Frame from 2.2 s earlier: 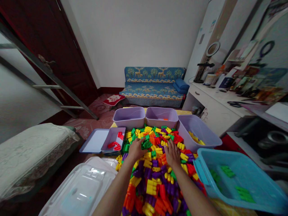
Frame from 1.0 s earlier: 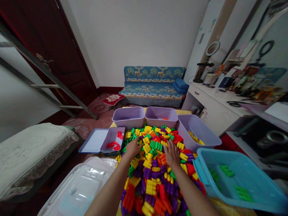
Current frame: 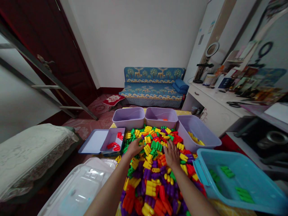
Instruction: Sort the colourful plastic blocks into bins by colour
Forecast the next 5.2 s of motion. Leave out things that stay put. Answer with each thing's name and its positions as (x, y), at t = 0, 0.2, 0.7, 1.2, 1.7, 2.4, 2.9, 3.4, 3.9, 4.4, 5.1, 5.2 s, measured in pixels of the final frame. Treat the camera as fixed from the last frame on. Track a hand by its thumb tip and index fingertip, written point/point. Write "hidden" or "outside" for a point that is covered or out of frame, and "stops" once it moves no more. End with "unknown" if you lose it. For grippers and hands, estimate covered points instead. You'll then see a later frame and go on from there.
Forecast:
green plastic block: hidden hidden hidden hidden (169, 147) (171, 152) (218, 147) (214, 166) hidden hidden hidden hidden
red plastic block: hidden hidden hidden hidden hidden hidden hidden hidden (170, 150) (155, 150) (128, 138) (119, 136)
left hand: (144, 146)/(142, 138) (146, 147)/(148, 138) (147, 152)/(153, 139) (146, 145)/(144, 139) (148, 148)/(145, 141) (148, 148)/(145, 141) (148, 148)/(145, 141) (148, 148)/(145, 141) (148, 148)/(145, 141) (146, 145)/(147, 142) (127, 135)/(128, 136) (118, 136)/(118, 135)
right hand: (166, 148)/(167, 142) (166, 148)/(165, 142) (167, 149)/(167, 142) (168, 150)/(167, 143) (170, 149)/(166, 143) (169, 151)/(168, 150) (215, 146)/(215, 148) (198, 145)/(195, 144) (170, 152)/(168, 145) (155, 146)/(157, 145) (151, 153)/(147, 147) (152, 153)/(147, 148)

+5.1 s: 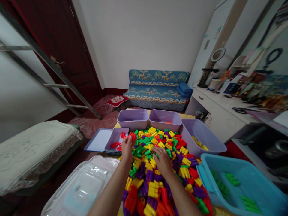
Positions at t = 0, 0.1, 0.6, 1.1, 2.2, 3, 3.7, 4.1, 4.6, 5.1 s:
red plastic block: (132, 138) (123, 135) (120, 136) stops
green plastic block: hidden hidden (141, 149) (144, 147) (159, 147) (223, 160) (234, 188) stops
left hand: (132, 136)/(132, 136) (123, 136)/(123, 135) (135, 139)/(135, 136) (142, 152)/(144, 144) (154, 154)/(158, 149) (157, 156)/(156, 145) (149, 153)/(149, 144) stops
right hand: (155, 154)/(151, 149) (155, 154)/(151, 149) (156, 155)/(152, 151) (156, 155)/(152, 152) (158, 150)/(157, 147) (219, 156)/(215, 155) (171, 147)/(170, 145) (158, 148)/(156, 137) (159, 151)/(156, 145) (159, 152)/(157, 148)

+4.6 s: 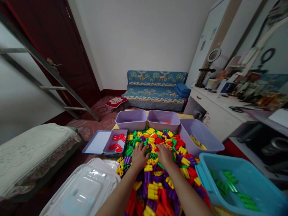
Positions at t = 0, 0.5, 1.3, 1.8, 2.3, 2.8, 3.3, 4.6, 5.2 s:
yellow plastic block: hidden hidden (156, 150) (191, 135) (204, 147) stops
red plastic block: hidden hidden hidden hidden hidden hidden hidden (144, 151) (133, 140)
left hand: (148, 154)/(148, 146) (148, 154)/(148, 146) (148, 154)/(148, 146) (148, 154)/(148, 146) (149, 154)/(148, 146) (148, 154)/(146, 141) (148, 155)/(147, 144) (147, 153)/(147, 145) (134, 139)/(135, 139)
right hand: (158, 152)/(155, 145) (158, 153)/(156, 149) (156, 152)/(155, 150) (193, 135)/(189, 135) (172, 140)/(173, 137) (155, 151)/(151, 143) (177, 144)/(175, 138) (162, 151)/(160, 142) (161, 152)/(161, 143)

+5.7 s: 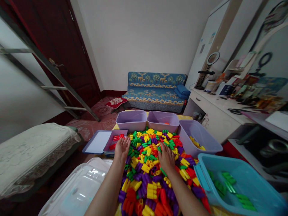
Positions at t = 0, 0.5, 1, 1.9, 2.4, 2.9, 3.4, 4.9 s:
red plastic block: (125, 141) (117, 142) stops
left hand: (123, 139)/(125, 136) (138, 153)/(134, 145) (141, 153)/(138, 148) (147, 150)/(141, 143) (162, 152)/(158, 138) (149, 141)/(153, 138) (143, 137)/(138, 132) (140, 147)/(135, 141)

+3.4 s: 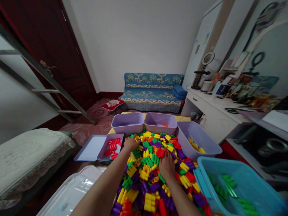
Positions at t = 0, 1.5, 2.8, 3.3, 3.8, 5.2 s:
left hand: (140, 141)/(135, 135) (137, 152)/(132, 145) (157, 152)/(155, 146) (177, 163)/(177, 152) (131, 154)/(133, 153) (136, 158)/(140, 149)

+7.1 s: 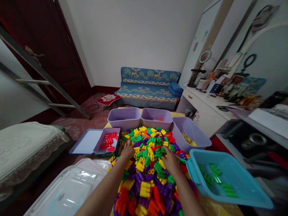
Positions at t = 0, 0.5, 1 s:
green plastic block: (158, 153) (155, 152) (194, 147)
right hand: (164, 156)/(162, 146) (155, 153)/(153, 149) (192, 149)/(190, 149)

